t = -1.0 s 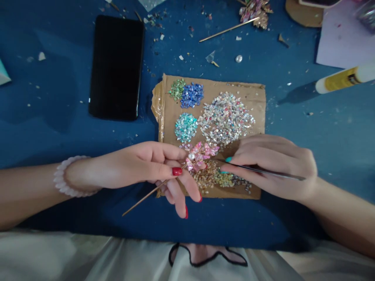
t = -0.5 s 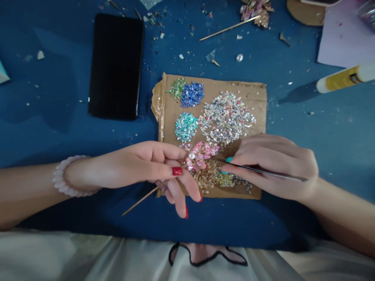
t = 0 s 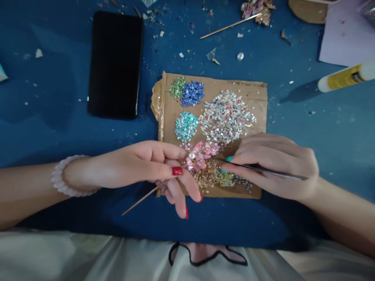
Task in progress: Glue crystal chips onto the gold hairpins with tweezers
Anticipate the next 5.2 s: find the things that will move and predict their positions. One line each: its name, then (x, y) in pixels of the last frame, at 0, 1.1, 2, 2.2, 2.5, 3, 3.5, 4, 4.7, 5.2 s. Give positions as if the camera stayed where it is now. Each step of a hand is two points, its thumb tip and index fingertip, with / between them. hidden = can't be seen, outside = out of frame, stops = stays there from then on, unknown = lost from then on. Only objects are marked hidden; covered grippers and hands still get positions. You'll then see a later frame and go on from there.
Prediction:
metal tweezers: (262, 170) (264, 171) (287, 196) (286, 203) (279, 208) (272, 206) (268, 202) (267, 201) (270, 205) (279, 210)
left hand: (190, 170)/(194, 186) (189, 170)/(196, 184) (189, 175)/(197, 188) (188, 174)/(200, 187) (189, 177)/(197, 189) (190, 177)/(195, 191) (190, 179)/(199, 190) stops
right hand: (221, 166)/(237, 170) (224, 164)/(240, 172) (226, 176)/(240, 186) (220, 178)/(233, 185) (219, 186)/(233, 190) (211, 185)/(223, 187) (206, 180)/(221, 183) (206, 182)/(221, 185) (206, 185)/(221, 192) (216, 190)/(228, 195)

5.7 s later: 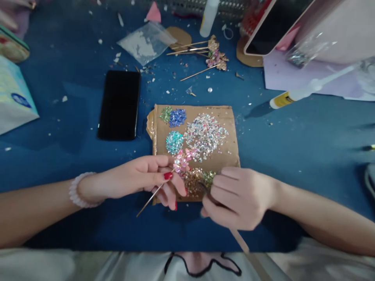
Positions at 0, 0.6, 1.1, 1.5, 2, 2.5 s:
gold hairpin with pink crystal flower: (180, 164) (177, 157) (174, 162) (173, 176) (199, 143) (251, 114)
metal tweezers: (227, 220) (215, 204) (200, 214) (183, 221) (225, 234) (268, 152)
left hand: (175, 176)/(180, 184) (170, 171)/(178, 171) (171, 183)/(186, 178) (172, 197)/(190, 188) (169, 188)/(194, 164) (147, 166)/(171, 165)
right hand: (201, 204)/(208, 199) (198, 189)/(206, 192) (186, 212)/(168, 223) (175, 218)/(171, 212) (205, 210)/(210, 204) (250, 147)/(248, 148)

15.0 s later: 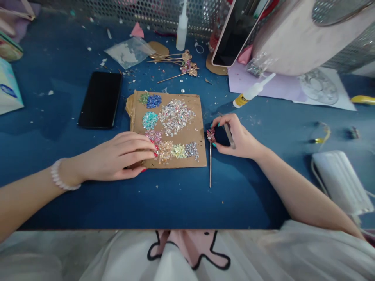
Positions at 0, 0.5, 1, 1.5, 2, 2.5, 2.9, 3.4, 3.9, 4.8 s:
gold hairpin with pink crystal flower: (211, 137) (213, 137) (213, 144) (196, 162) (191, 163) (191, 162) (182, 164) stops
metal tweezers: (228, 133) (231, 131) (235, 135) (217, 157) (209, 159) (218, 155) (221, 151) (207, 123) (201, 110) (194, 113)
left hand: (144, 163)/(154, 158) (146, 161)/(157, 152) (147, 159)/(159, 152) (149, 162)/(156, 157) (155, 162)/(167, 157) (172, 212)/(189, 199) (166, 206)/(187, 197) (166, 194)/(178, 197) (150, 187)/(157, 192) (145, 107)/(151, 96)
right hand: (215, 145)/(219, 128) (217, 145)/(224, 129) (217, 152)/(231, 132) (200, 169)/(208, 161) (197, 166)/(198, 159) (201, 165)/(208, 155) (205, 160)/(211, 146) (196, 123)/(194, 116) (195, 110)/(185, 103) (184, 116)/(182, 115)

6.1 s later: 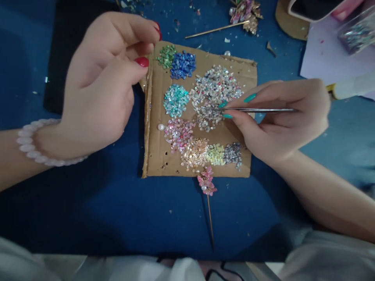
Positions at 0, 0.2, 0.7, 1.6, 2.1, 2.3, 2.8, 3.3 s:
metal tweezers: (255, 110) (250, 110) (247, 115) (243, 122) (245, 121) (248, 115) (250, 112) (250, 112)
left hand: (140, 89)/(156, 39) (138, 87)/(155, 40) (139, 79)/(156, 45) (135, 78)/(157, 43) (137, 78)/(159, 46) (132, 77)/(157, 45) (136, 73)/(161, 44) (126, 78)/(152, 48)
right hand: (223, 113)/(239, 112) (218, 114)/(237, 109) (216, 117)/(232, 119) (216, 117)/(225, 125) (213, 123)/(229, 124) (216, 116)/(228, 117) (221, 110)/(231, 115) (221, 111)/(232, 117)

